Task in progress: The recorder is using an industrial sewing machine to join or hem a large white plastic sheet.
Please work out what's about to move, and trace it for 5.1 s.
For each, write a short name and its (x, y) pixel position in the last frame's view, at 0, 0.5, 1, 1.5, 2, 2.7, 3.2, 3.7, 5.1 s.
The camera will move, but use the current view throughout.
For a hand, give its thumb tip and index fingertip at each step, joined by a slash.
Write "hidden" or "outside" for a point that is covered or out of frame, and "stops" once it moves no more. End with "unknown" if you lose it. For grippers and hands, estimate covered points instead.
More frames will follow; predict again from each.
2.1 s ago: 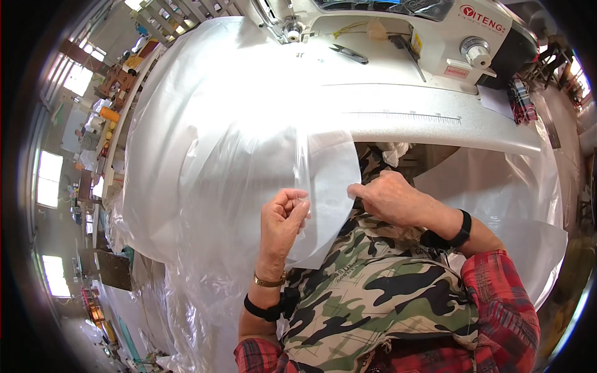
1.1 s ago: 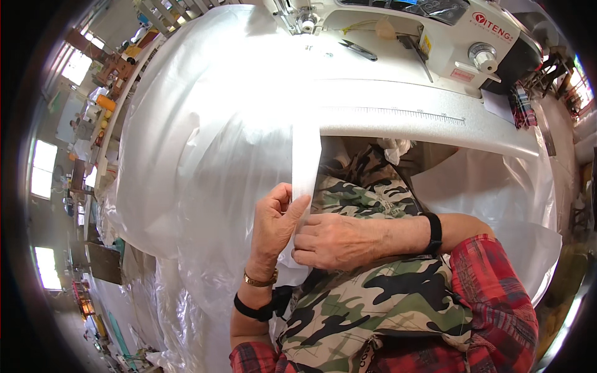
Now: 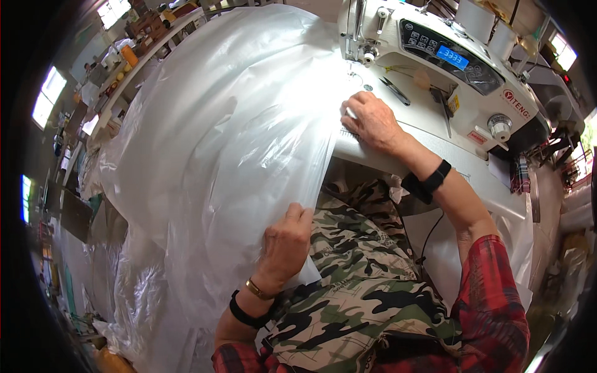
large translucent white plastic sheet: (229, 154) (238, 127) (251, 105) (243, 102) (240, 121) (237, 133) (239, 145) (246, 156) (236, 140)
left hand: (306, 226)/(310, 212) (306, 222)/(315, 201) (313, 166)/(320, 160) (329, 104)/(332, 105) (326, 237)/(323, 221) (297, 218)/(294, 217) (310, 223)/(309, 221) (322, 229)/(320, 228) (309, 242)/(310, 244)
right hand: (345, 122)/(347, 114) (339, 118)/(347, 106) (333, 120)/(343, 100) (336, 115)/(335, 101) (329, 160)/(334, 147) (311, 217)/(310, 215) (345, 201)/(349, 199) (324, 255)/(330, 251) (347, 123)/(341, 118)

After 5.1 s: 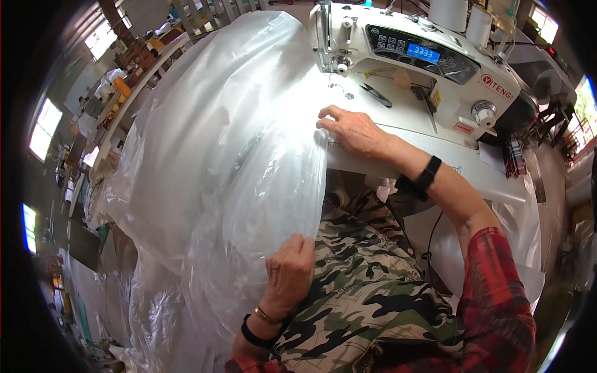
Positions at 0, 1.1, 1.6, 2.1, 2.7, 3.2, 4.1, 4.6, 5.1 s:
large translucent white plastic sheet: (229, 163) (243, 131) (246, 122) (240, 129) (229, 144) (227, 143) (235, 150) (230, 160) (231, 157)
left hand: (307, 252)/(307, 253) (303, 220)/(308, 216) (311, 142)/(309, 147) (324, 165)/(326, 147) (260, 241)/(252, 222) (251, 236)/(243, 223) (332, 197)/(329, 200) (332, 233)/(325, 220) (199, 242)/(209, 231)
right hand: (331, 134)/(326, 129) (315, 130)/(322, 110) (312, 131)/(321, 109) (320, 116)/(321, 108) (323, 177)/(318, 180) (320, 174)/(313, 181) (330, 179)/(331, 195) (334, 180)/(329, 189) (343, 169)/(333, 174)

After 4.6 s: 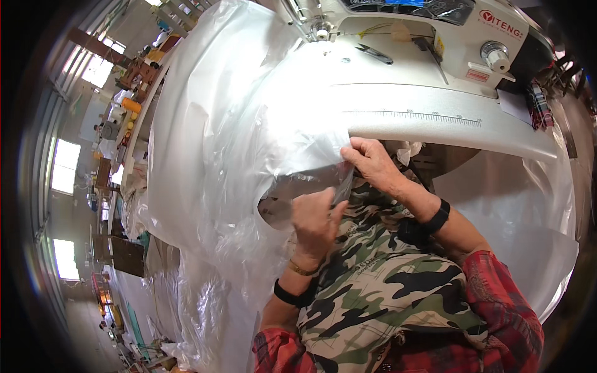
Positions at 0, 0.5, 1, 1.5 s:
large translucent white plastic sheet: (233, 149) (235, 146) (232, 159) (227, 170)
left hand: (347, 206)/(338, 192) (222, 231)/(232, 218) (193, 312)/(193, 309) (164, 306)/(161, 302)
right hand: (343, 150)/(341, 159) (350, 137)/(341, 143) (392, 84)/(382, 82) (414, 84)/(407, 83)

